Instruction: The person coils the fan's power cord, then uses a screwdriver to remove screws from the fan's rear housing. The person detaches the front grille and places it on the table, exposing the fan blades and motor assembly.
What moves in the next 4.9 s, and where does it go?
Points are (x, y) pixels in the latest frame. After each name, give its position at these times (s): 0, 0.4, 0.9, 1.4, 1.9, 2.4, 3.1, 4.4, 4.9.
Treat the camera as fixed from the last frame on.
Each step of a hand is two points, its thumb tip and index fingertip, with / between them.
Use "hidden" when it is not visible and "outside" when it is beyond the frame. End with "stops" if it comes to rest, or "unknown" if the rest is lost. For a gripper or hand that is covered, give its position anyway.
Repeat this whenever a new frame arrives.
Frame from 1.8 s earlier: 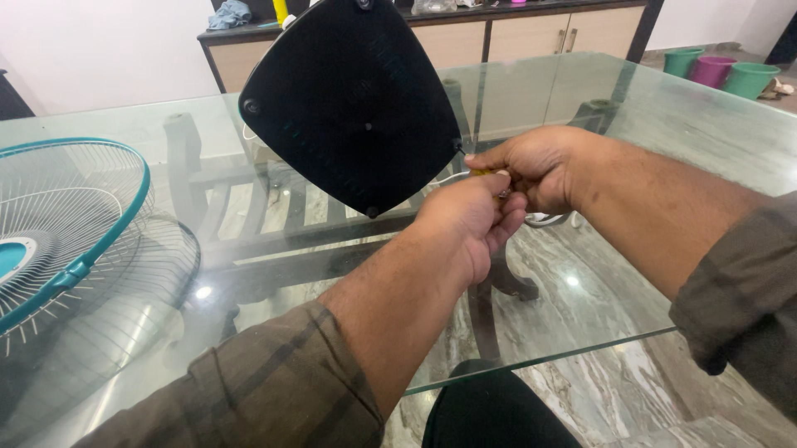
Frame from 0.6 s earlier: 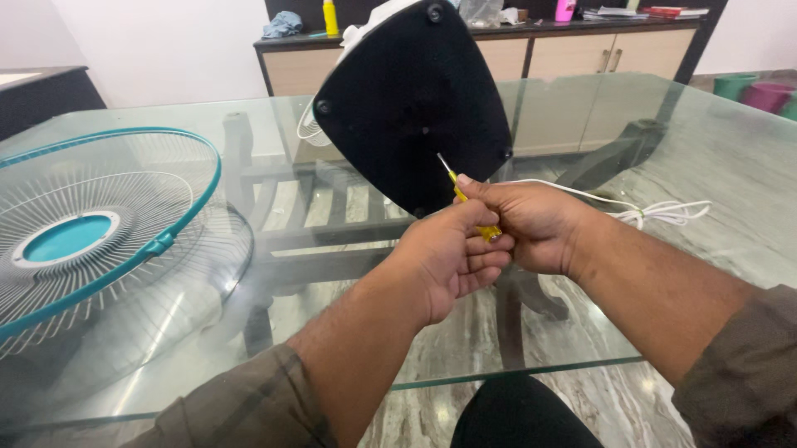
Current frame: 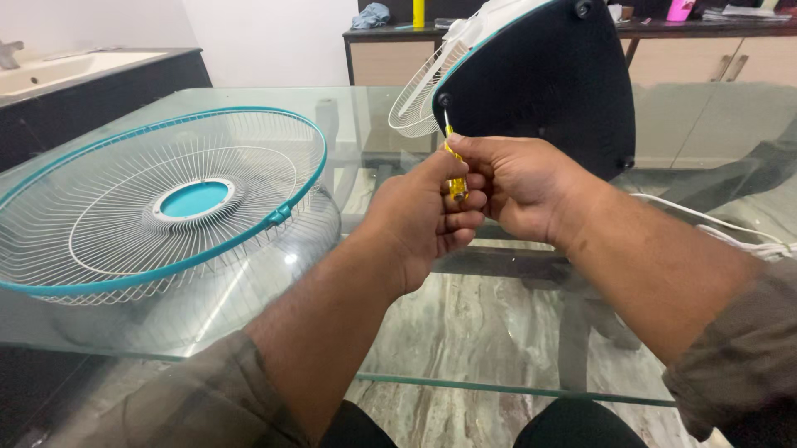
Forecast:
yellow screwdriver: (455, 159) (444, 155) (439, 149) (430, 130) (418, 134) (430, 139) hidden (562, 91) (560, 70)
left hand: (460, 161)/(474, 183) (452, 159)/(460, 180) (451, 160)/(455, 179) (443, 138)/(438, 157) (406, 121)/(427, 136) (429, 108)/(433, 138) (454, 130)/(427, 142) (585, 80)/(567, 114) (589, 73)/(574, 102)
right hand: (455, 134)/(447, 161) (445, 127)/(430, 153) (447, 126)/(424, 151) (434, 96)/(423, 129) (437, 101)/(420, 119) (424, 94)/(426, 124) (435, 102)/(423, 119) (560, 47)/(528, 71) (563, 34)/(528, 54)

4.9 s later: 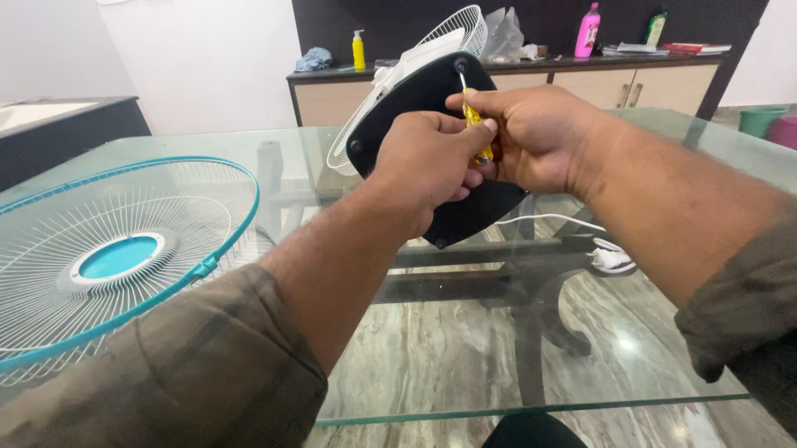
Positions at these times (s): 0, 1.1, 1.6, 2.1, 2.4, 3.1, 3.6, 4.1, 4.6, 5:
yellow screwdriver: (474, 121) (474, 104) (484, 106) (472, 106) (474, 105) (469, 94) (473, 107) (481, 98) (483, 105) (428, 147)
left hand: (495, 123)/(488, 146) (489, 99)/(485, 126) (485, 81)/(485, 121) (481, 81)/(480, 100) (480, 75)/(481, 109) (463, 83)/(473, 101) (481, 79)/(479, 108) (480, 87)/(485, 103) (488, 82)/(487, 96) (431, 157)/(435, 170)
right hand: (473, 93)/(449, 108) (475, 77)/(455, 100) (466, 78)/(456, 90) (472, 73)/(468, 97) (466, 65)/(468, 80) (474, 71)/(461, 94) (470, 67)/(465, 90) (489, 75)/(472, 95) (467, 70)/(466, 85) (429, 113)/(412, 130)

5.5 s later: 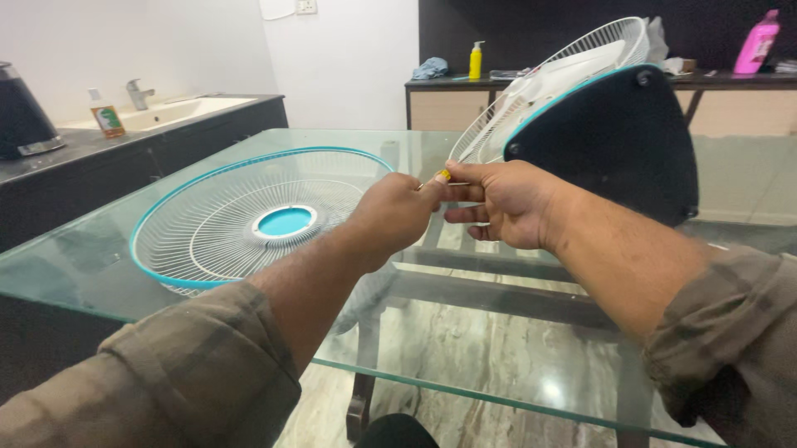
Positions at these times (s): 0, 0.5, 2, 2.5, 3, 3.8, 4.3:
yellow screwdriver: (443, 175) (172, 171) (155, 271) (144, 281) hidden hidden hidden
teal and white table fan: (585, 124) (585, 124) (585, 124) (585, 124) (585, 124) (576, 145) (634, 138)
left hand: (439, 182)/(427, 212) (209, 195)/(165, 210) (152, 284)/(120, 284) (89, 260)/(90, 267) (217, 171)/(207, 168) (502, 235)/(498, 177) (606, 260)/(633, 206)
right hand: (449, 162)/(438, 184) (381, 194)/(401, 209) (413, 215)/(421, 225) (417, 217)/(423, 229) (456, 225)/(460, 238) (601, 248)/(631, 252) (609, 257)/(725, 198)

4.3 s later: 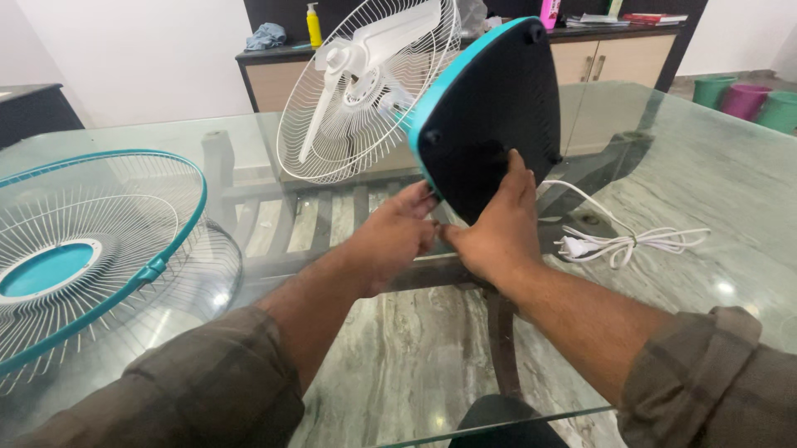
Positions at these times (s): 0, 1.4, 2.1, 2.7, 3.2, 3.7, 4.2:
teal and white table fan: (436, 106) (442, 118) (471, 122) (463, 126) (432, 121) stops
left hand: (437, 233)/(453, 174) (354, 233)/(344, 195) (429, 248)/(431, 215) (300, 210)/(268, 199) (292, 228)/(252, 222) (282, 241)/(247, 227) (171, 243)/(196, 269)
right hand: (443, 228)/(522, 153) (472, 220)/(482, 217) (488, 200)/(541, 171) (467, 210)/(518, 178) (437, 238)/(506, 167) (433, 231)/(488, 172) (428, 231)/(455, 182)

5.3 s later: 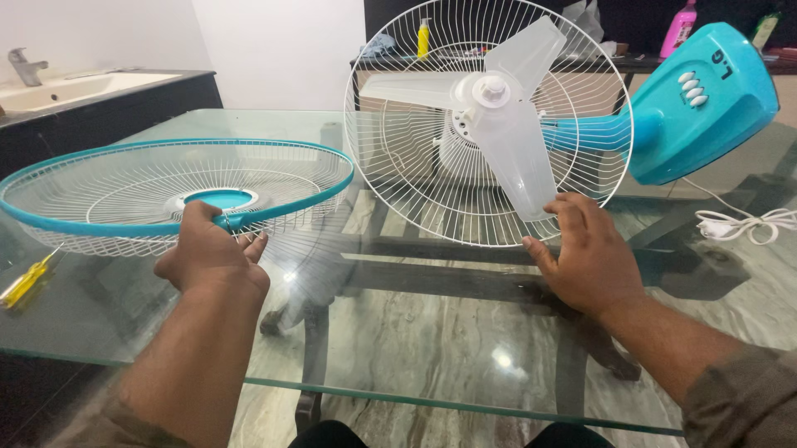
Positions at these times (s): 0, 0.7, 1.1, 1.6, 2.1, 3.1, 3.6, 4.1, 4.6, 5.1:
teal and white table fan: (548, 131) (551, 131) (551, 133) (548, 137) (552, 136) (551, 141) (571, 143) (608, 144) (647, 139) (647, 142)
teal-rimmed front fan grille: (205, 199) (230, 199) (238, 200) (231, 215) stops
left hand: (212, 213)/(199, 239) (212, 220)/(216, 239) (224, 228)/(231, 246) (313, 222)/(319, 244) (396, 208)/(335, 175) (407, 232)/(394, 222) (437, 242)/(427, 226) (468, 232)/(456, 219) (511, 224)/(498, 212) (505, 243)/(469, 196)
right hand: (528, 243)/(554, 205) (530, 249)/(543, 223) (529, 252)/(546, 232) (529, 253)/(543, 236) (537, 248)/(555, 235) (597, 219)/(590, 226) (620, 218)/(614, 221) (611, 236)/(639, 215) (604, 227)/(630, 217) (601, 224)/(619, 220)

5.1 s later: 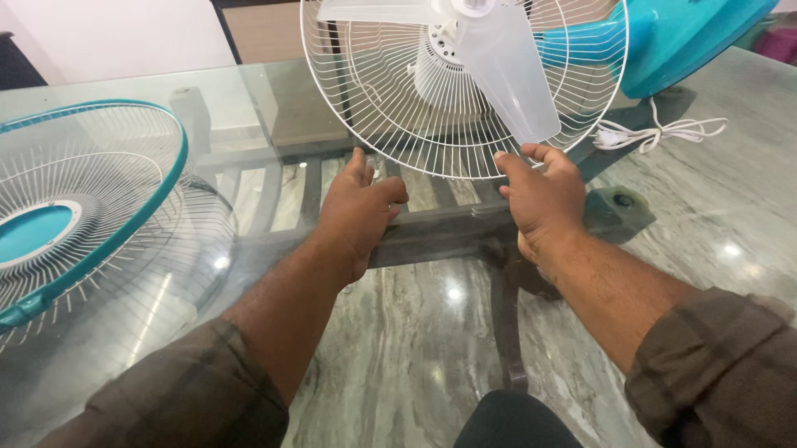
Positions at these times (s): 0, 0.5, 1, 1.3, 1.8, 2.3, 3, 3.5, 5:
teal and white table fan: (529, 50) (511, 54) (486, 49) (441, 72) stops
teal-rimmed front fan grille: (34, 230) (34, 230) (34, 230) (34, 230) outside (85, 199) (123, 200) (117, 192) (111, 120)
left hand: (401, 195)/(358, 145) (279, 233)/(278, 202) (191, 277)/(193, 256) (169, 277)/(82, 219) (149, 277)/(99, 262) (10, 283)/outside outside (53, 279)/(57, 270) (60, 302)/outside
right hand: (499, 156)/(519, 148) (492, 169)/(519, 156) (486, 172)/(509, 155) (422, 224)/(431, 215) (362, 241)/(361, 237) (352, 243)/(360, 239) (343, 245)/(360, 239) (345, 246)/(362, 240) (322, 211)/(319, 220)

